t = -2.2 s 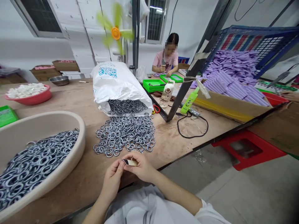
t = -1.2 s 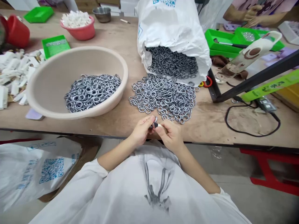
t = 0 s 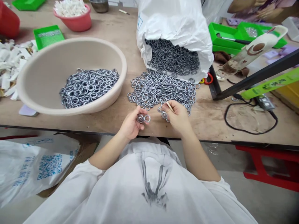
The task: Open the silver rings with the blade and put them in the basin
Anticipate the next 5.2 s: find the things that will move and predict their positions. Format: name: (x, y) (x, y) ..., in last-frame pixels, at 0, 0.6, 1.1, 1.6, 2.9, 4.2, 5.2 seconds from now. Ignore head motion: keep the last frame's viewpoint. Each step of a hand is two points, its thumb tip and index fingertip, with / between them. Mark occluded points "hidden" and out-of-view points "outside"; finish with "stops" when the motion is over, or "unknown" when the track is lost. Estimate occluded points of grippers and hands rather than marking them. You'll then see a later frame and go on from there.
small blade with cream handle: (170, 106) (162, 114) (157, 121) (160, 108) (168, 115) (164, 115) (166, 110)
handful of silver rings: (143, 118) (151, 125) (150, 123) (138, 122) (154, 124) (150, 127) (153, 123)
left hand: (144, 106)/(146, 113) (157, 114)/(154, 121) (157, 116)/(151, 122) (141, 114)/(138, 119) (159, 115)/(157, 122) (156, 117)/(152, 125) (161, 112)/(159, 120)
right hand: (162, 106)/(161, 108) (156, 115)/(155, 113) (155, 119)/(157, 126) (159, 109)/(161, 110) (161, 114)/(157, 116) (156, 113)/(157, 116) (159, 112)/(156, 112)

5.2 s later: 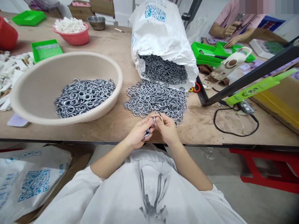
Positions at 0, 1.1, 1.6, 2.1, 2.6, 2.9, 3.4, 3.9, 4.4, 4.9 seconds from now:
small blade with cream handle: (161, 117) (153, 128) (153, 124) (155, 124) (159, 113) (159, 120) (157, 118) (171, 116) (163, 119) (162, 124)
handful of silver rings: (149, 129) (147, 132) (145, 131) (144, 137) (139, 131) (145, 131) (149, 131) (142, 128) (136, 126) (149, 139)
left hand: (156, 118)/(154, 126) (152, 118)/(149, 126) (150, 118)/(147, 126) (152, 123)/(148, 130) (144, 122)/(146, 123) (151, 122)/(149, 123) (153, 117)/(150, 122) (146, 115)/(146, 118) (138, 116)/(138, 116) (157, 122)/(153, 128)
right hand: (154, 119)/(151, 119) (148, 129)/(156, 134) (148, 125)/(151, 132) (147, 126)/(150, 125) (158, 114)/(158, 117) (154, 118)/(153, 122) (153, 117)/(152, 119) (165, 114)/(164, 115) (160, 121)/(160, 120) (155, 122)/(156, 124)

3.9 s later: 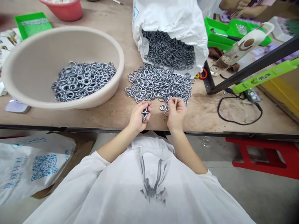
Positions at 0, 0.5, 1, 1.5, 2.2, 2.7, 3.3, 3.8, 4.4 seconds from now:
small blade with cream handle: (176, 103) (166, 107) (167, 110) (170, 106) (170, 105) (171, 106) (164, 109) (160, 117) (171, 107)
handful of silver rings: (145, 114) (138, 113) (153, 125) (151, 128) (147, 125) (145, 117) (151, 125) (150, 126) (148, 122)
left hand: (149, 102)/(150, 104) (141, 102)/(141, 103) (161, 108)/(156, 115) (162, 111)/(156, 118) (157, 112)/(152, 119) (148, 103)/(149, 110) (160, 107)/(156, 115) (159, 108)/(153, 117) (155, 111)/(156, 113)
right hand: (169, 101)/(168, 102) (163, 108)/(163, 108) (160, 107)/(160, 111) (165, 108)/(163, 112) (165, 106)/(166, 111) (163, 104)/(162, 109) (159, 110)/(156, 109) (155, 118)/(158, 124) (167, 107)/(169, 107)

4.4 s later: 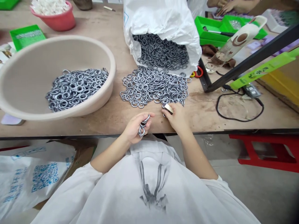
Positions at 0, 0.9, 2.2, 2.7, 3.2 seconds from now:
small blade with cream handle: (168, 108) (163, 112) (174, 108) (178, 89) hidden
handful of silver rings: (143, 126) (147, 129) (77, 83) hidden hidden
left hand: (150, 115)/(151, 117) (159, 116)/(154, 120) (91, 78)/(92, 73) (121, 86)/(123, 87) (193, 124)/(200, 99)
right hand: (164, 109)/(165, 109) (155, 113)/(153, 114) (171, 105)/(173, 116) (172, 89)/(174, 93) unknown

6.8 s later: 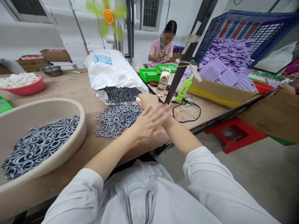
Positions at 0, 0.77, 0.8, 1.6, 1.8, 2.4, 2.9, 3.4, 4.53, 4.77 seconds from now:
small blade with cream handle: (138, 100) (147, 96) (146, 96) (147, 98) (147, 97) (150, 97) (150, 99) (147, 102) (152, 108) (149, 113)
left hand: (159, 129)/(164, 109) (146, 109)/(146, 105) (147, 108)/(146, 103) (154, 110)/(154, 109) (157, 115)/(156, 114) (157, 118)/(153, 119) (152, 112)/(149, 114) (160, 120)/(163, 116) (142, 125)/(142, 126) (141, 120)/(140, 122)
right hand: (138, 99)/(141, 99) (144, 97)/(147, 96) (144, 97)/(147, 96) (143, 98)/(146, 97) (144, 98)/(147, 97) (147, 98)/(148, 96) (146, 99)/(147, 100) (146, 104)/(148, 103) (148, 108)/(150, 108) (144, 113)/(149, 119)

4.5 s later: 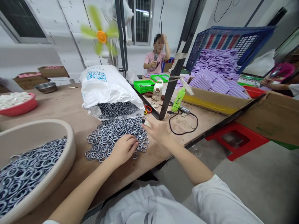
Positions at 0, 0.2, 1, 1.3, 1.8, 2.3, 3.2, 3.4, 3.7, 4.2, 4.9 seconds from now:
small blade with cream handle: (147, 123) (144, 129) (134, 143) (151, 140) (159, 90) (141, 140) (127, 157) (127, 156) (125, 155) (119, 161) (118, 167)
silver ring: hidden hidden hidden hidden hidden hidden (116, 158) (118, 159) (117, 159) (115, 160) (114, 164)
left hand: (137, 142)/(138, 143) (136, 136)/(136, 138) unknown
right hand: (143, 124)/(145, 123) (138, 130)/(144, 136) (138, 129)/(128, 132) (151, 127)/(146, 130) (157, 95)/(147, 95) (135, 140)/(135, 141) (116, 157)/(119, 157) (116, 156)/(123, 158) (115, 155)/(121, 160) (116, 166)/(125, 169) (114, 173)/(123, 174)

